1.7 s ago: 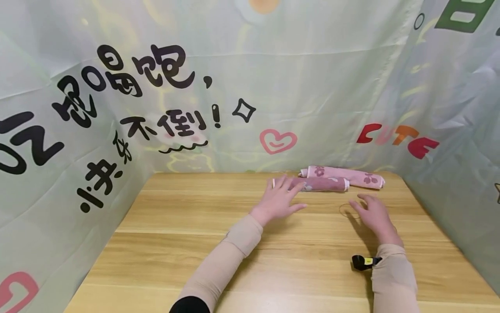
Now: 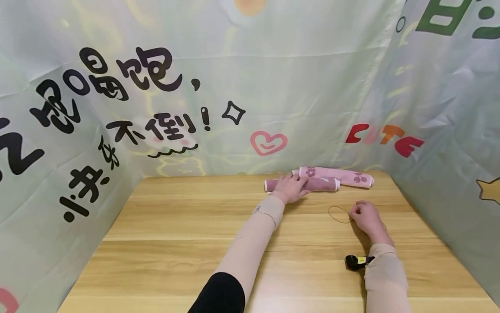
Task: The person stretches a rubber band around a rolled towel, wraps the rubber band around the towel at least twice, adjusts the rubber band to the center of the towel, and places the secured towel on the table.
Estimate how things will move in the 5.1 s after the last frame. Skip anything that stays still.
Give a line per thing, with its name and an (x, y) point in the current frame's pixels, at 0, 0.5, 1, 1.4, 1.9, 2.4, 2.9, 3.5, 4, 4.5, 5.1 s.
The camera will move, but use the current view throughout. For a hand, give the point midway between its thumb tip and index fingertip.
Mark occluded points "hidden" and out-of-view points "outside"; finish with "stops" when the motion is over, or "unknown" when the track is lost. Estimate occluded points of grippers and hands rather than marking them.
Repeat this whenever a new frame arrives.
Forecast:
dark pink rolled towel with pale flowers: (302, 185) (303, 189) (304, 192) (304, 194) (298, 195) (292, 197) (281, 199) (270, 199) (272, 199) (276, 200) (279, 203)
thin brown rubber band: (339, 214) (340, 214) (341, 215) (346, 212) (353, 203) (353, 200) (351, 198) (340, 201) (326, 200) (322, 194) (317, 193)
left hand: (314, 185) (313, 188) (315, 192) (316, 195) (310, 196) (302, 196) (292, 198) (283, 198) (285, 198) (288, 199) (293, 201)
right hand: (359, 215) (358, 214) (359, 213) (364, 208) (368, 197) (368, 193) (361, 194) (348, 194) (335, 193) (328, 189) (316, 193)

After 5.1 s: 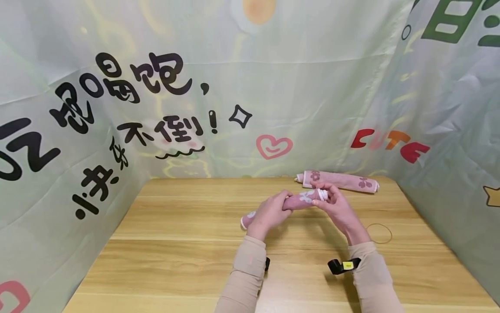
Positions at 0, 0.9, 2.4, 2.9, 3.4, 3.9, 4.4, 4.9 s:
dark pink rolled towel with pale flowers: (284, 205) (283, 208) (273, 203) (264, 198) (263, 196) (268, 196) (269, 195) (277, 205)
thin brown rubber band: (322, 196) (315, 199) (297, 199) (286, 205) (283, 202) (293, 193) (294, 192) (303, 198)
left hand: (297, 203) (301, 205) (297, 190) (286, 183) (281, 180) (286, 181) (287, 186) (301, 201)
right hand: (321, 196) (311, 197) (298, 207) (292, 215) (309, 199) (315, 188) (303, 187) (305, 192)

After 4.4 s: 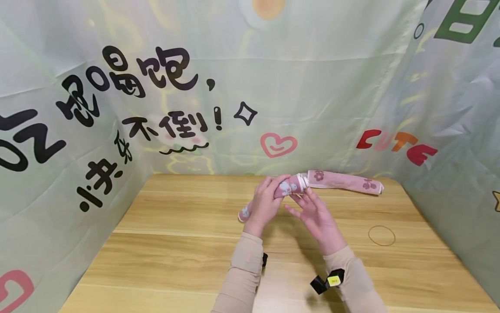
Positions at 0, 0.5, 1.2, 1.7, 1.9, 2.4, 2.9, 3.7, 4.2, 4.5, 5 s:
dark pink rolled towel with pale flowers: (273, 194) (280, 204) (278, 203) (272, 198) (270, 196) (268, 197) (266, 201) (273, 195) (285, 193) (288, 195) (298, 199)
thin brown rubber band: (298, 191) (307, 198) (304, 201) (295, 198) (293, 196) (293, 193) (292, 197) (299, 190) (291, 183) (282, 181) (282, 189)
left hand: (291, 185) (305, 200) (301, 200) (292, 191) (289, 189) (288, 191) (287, 195) (287, 194) (289, 187) (290, 184) (293, 192)
right hand: (308, 187) (309, 192) (305, 203) (294, 208) (295, 205) (302, 195) (303, 198) (312, 190) (310, 190) (308, 192) (304, 202)

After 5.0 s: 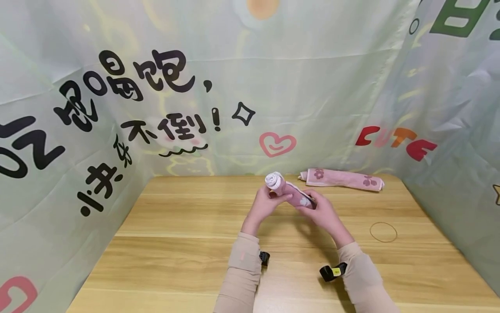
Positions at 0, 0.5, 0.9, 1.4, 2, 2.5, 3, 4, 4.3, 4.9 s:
dark pink rolled towel with pale flowers: (298, 198) (301, 198) (304, 200) (305, 203) (316, 209) (318, 211) (323, 218) (311, 211) (310, 211) (305, 213)
thin brown rubber band: (282, 188) (282, 188) (280, 193) (279, 196) (291, 199) (293, 200) (299, 205) (293, 198) (293, 201) (290, 206)
left hand: (293, 191) (285, 186) (285, 191) (283, 194) (291, 196) (294, 197) (297, 202) (290, 188) (291, 190) (286, 187)
right hand: (304, 201) (311, 202) (314, 202) (312, 204) (298, 201) (300, 200) (309, 202) (299, 200) (298, 204) (297, 215)

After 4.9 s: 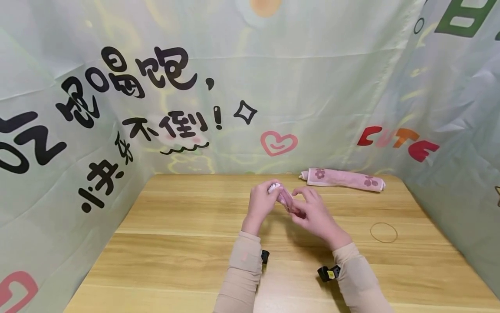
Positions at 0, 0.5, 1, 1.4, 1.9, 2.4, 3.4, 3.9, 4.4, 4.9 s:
dark pink rolled towel with pale flowers: (305, 212) (303, 212) (303, 212) (299, 212) (298, 207) (301, 209) (303, 211) (302, 213) (306, 224) (302, 221)
left hand: (287, 186) (284, 186) (282, 187) (275, 186) (277, 185) (284, 189) (285, 186) (287, 187) (295, 191) (287, 185)
right hand: (298, 215) (298, 207) (290, 212) (290, 216) (294, 213) (299, 208) (301, 208) (298, 198) (301, 209) (303, 214)

